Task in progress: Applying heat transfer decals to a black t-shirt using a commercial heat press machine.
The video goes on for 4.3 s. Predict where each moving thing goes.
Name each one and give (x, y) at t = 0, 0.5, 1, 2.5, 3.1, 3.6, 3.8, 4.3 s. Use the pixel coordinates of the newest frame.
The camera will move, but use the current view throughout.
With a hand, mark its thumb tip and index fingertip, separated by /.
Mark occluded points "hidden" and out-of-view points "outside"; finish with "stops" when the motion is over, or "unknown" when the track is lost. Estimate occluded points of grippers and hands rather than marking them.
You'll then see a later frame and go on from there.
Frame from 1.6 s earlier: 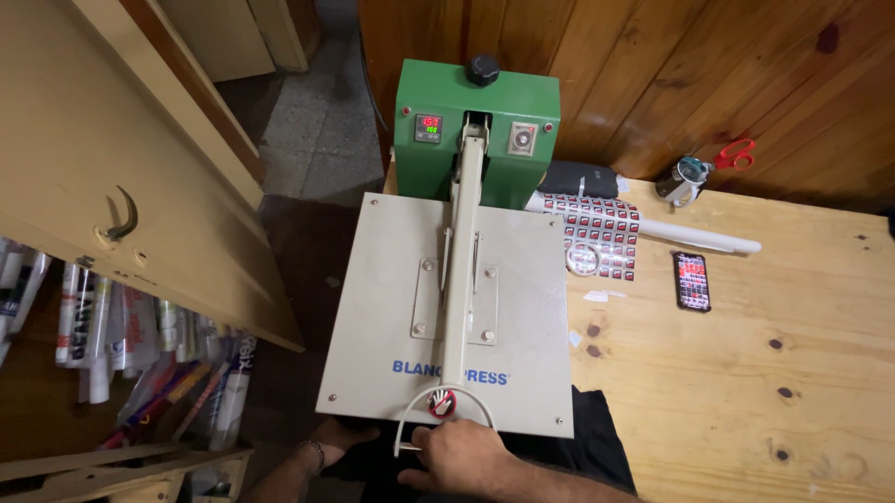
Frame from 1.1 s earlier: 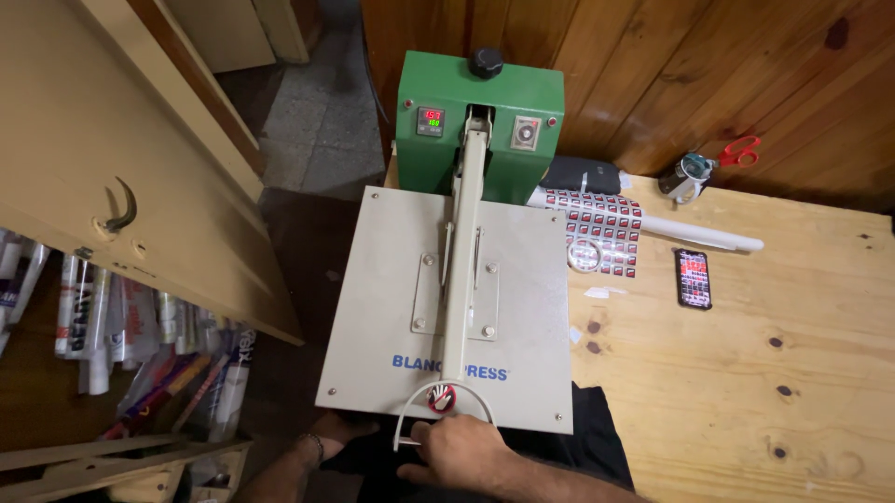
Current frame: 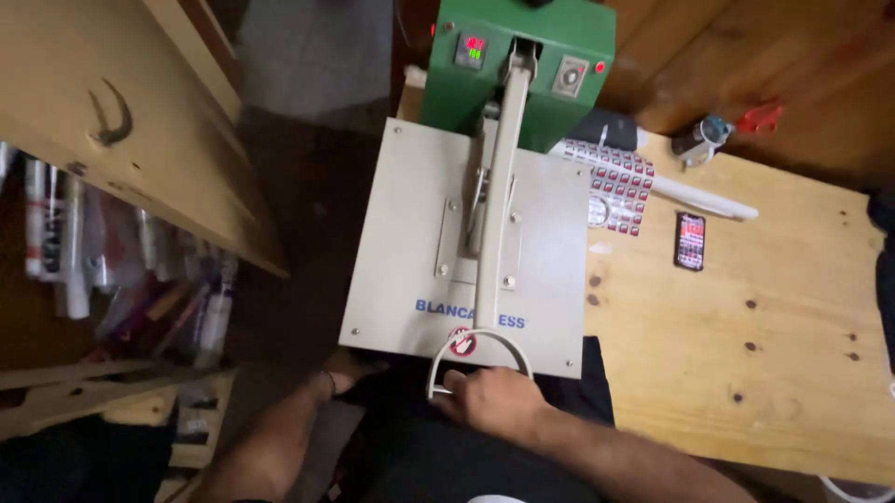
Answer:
beige heat press upper platen with lever handle: (477, 249) (470, 242) (495, 209) (497, 229) stops
black t-shirt: (566, 394) (421, 385) (466, 355) (453, 362) (468, 402) outside outside outside
small clear decal backing film: hidden hidden (361, 294) (360, 303) (352, 337) (472, 425) (524, 452) (673, 395)
left hand: (387, 374)/(377, 347) (378, 369)/(367, 341) (371, 364)/(356, 327) (343, 302)/(332, 294) (343, 337)/(342, 330) (479, 436)/(480, 425) (539, 467)/(539, 456) (693, 394)/(694, 383)
right hand: (441, 414)/(461, 398) (458, 427)/(475, 400) (449, 489)/(447, 451) (561, 369)/(559, 338) (592, 415)/(605, 417) outside outside outside

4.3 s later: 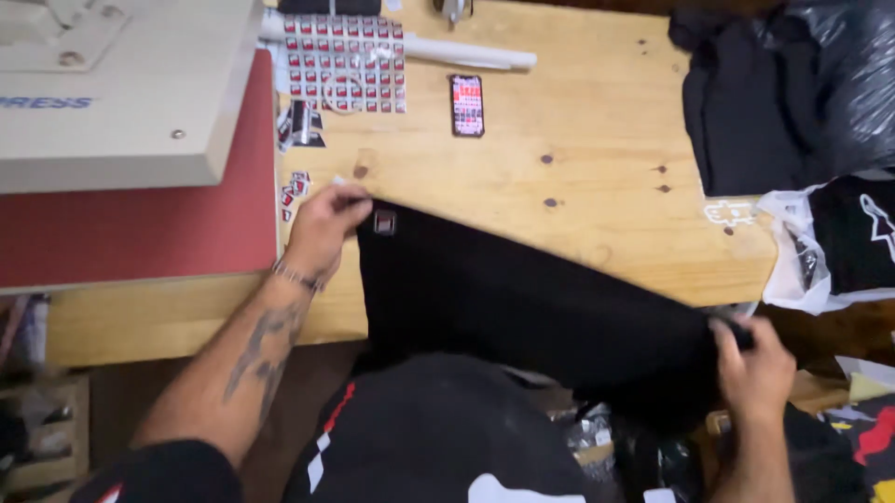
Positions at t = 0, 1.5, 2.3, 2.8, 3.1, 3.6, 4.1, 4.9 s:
black t-shirt: (531, 307) (501, 193) stops
black padded pouch: (330, 6) outside (489, 195) (460, 154) (448, 149) stops
small clear decal backing film: (385, 222) (422, 182) stops
left hand: (370, 205)/(368, 194) (435, 224)/(412, 192) (417, 213)/(409, 178) (417, 208)/(404, 164) (416, 209)/(400, 160) stops
right hand: (717, 317)/(729, 317) outside (477, 235)/(475, 214) (470, 197)/(430, 175) (456, 186)/(417, 163) (456, 182)/(416, 161) stops

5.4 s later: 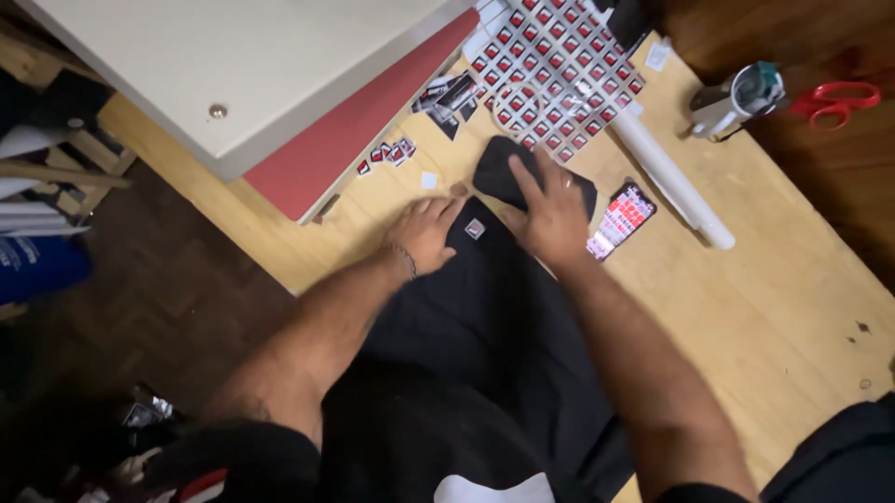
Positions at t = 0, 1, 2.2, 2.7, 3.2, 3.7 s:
black t-shirt: (496, 321) (492, 369) (494, 384) (493, 383) (498, 403) (414, 449)
small clear decal backing film: (474, 229) (468, 271) (470, 287) (478, 287) (496, 317) (516, 350)
left hand: (448, 262)/(469, 200) (457, 278)/(464, 275) (468, 286)/(462, 290) (465, 282)/(465, 284) (475, 292)/(465, 288) (295, 297)/(300, 284)
right hand: (507, 222)/(510, 166) (471, 287)/(477, 275) (479, 284)/(479, 280) (489, 285)/(482, 281) (525, 311)/(547, 281) (581, 427)/(589, 420)

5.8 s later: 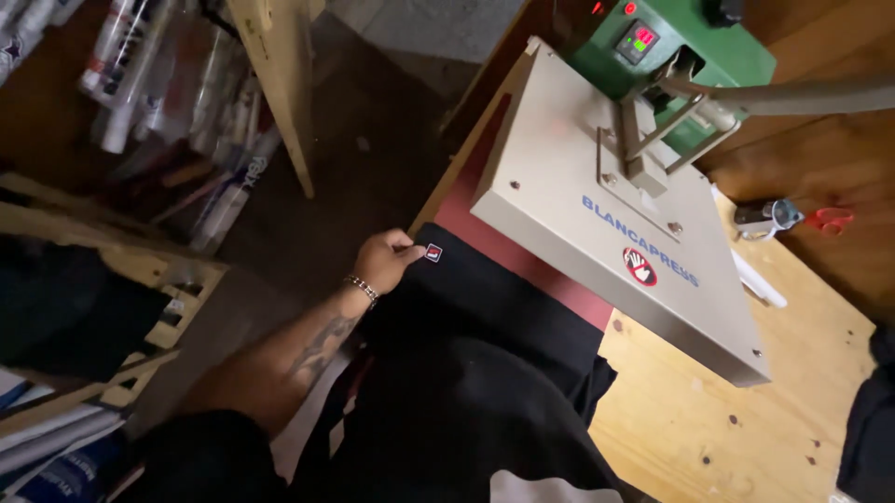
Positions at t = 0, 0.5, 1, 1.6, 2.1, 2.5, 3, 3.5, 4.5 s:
beige heat press upper platen with lever handle: hidden (602, 169) (600, 203) (663, 206) (714, 231) (717, 241) stops
black t-shirt: (503, 310) (477, 312) (442, 316) (406, 335) (560, 388) (560, 396) (557, 400) stops
left hand: (424, 245)/(412, 246) (408, 231)/(417, 242) (402, 286)/(403, 271) (402, 307)/(396, 295) (404, 297)/(409, 284) (407, 302)/(411, 290) stops

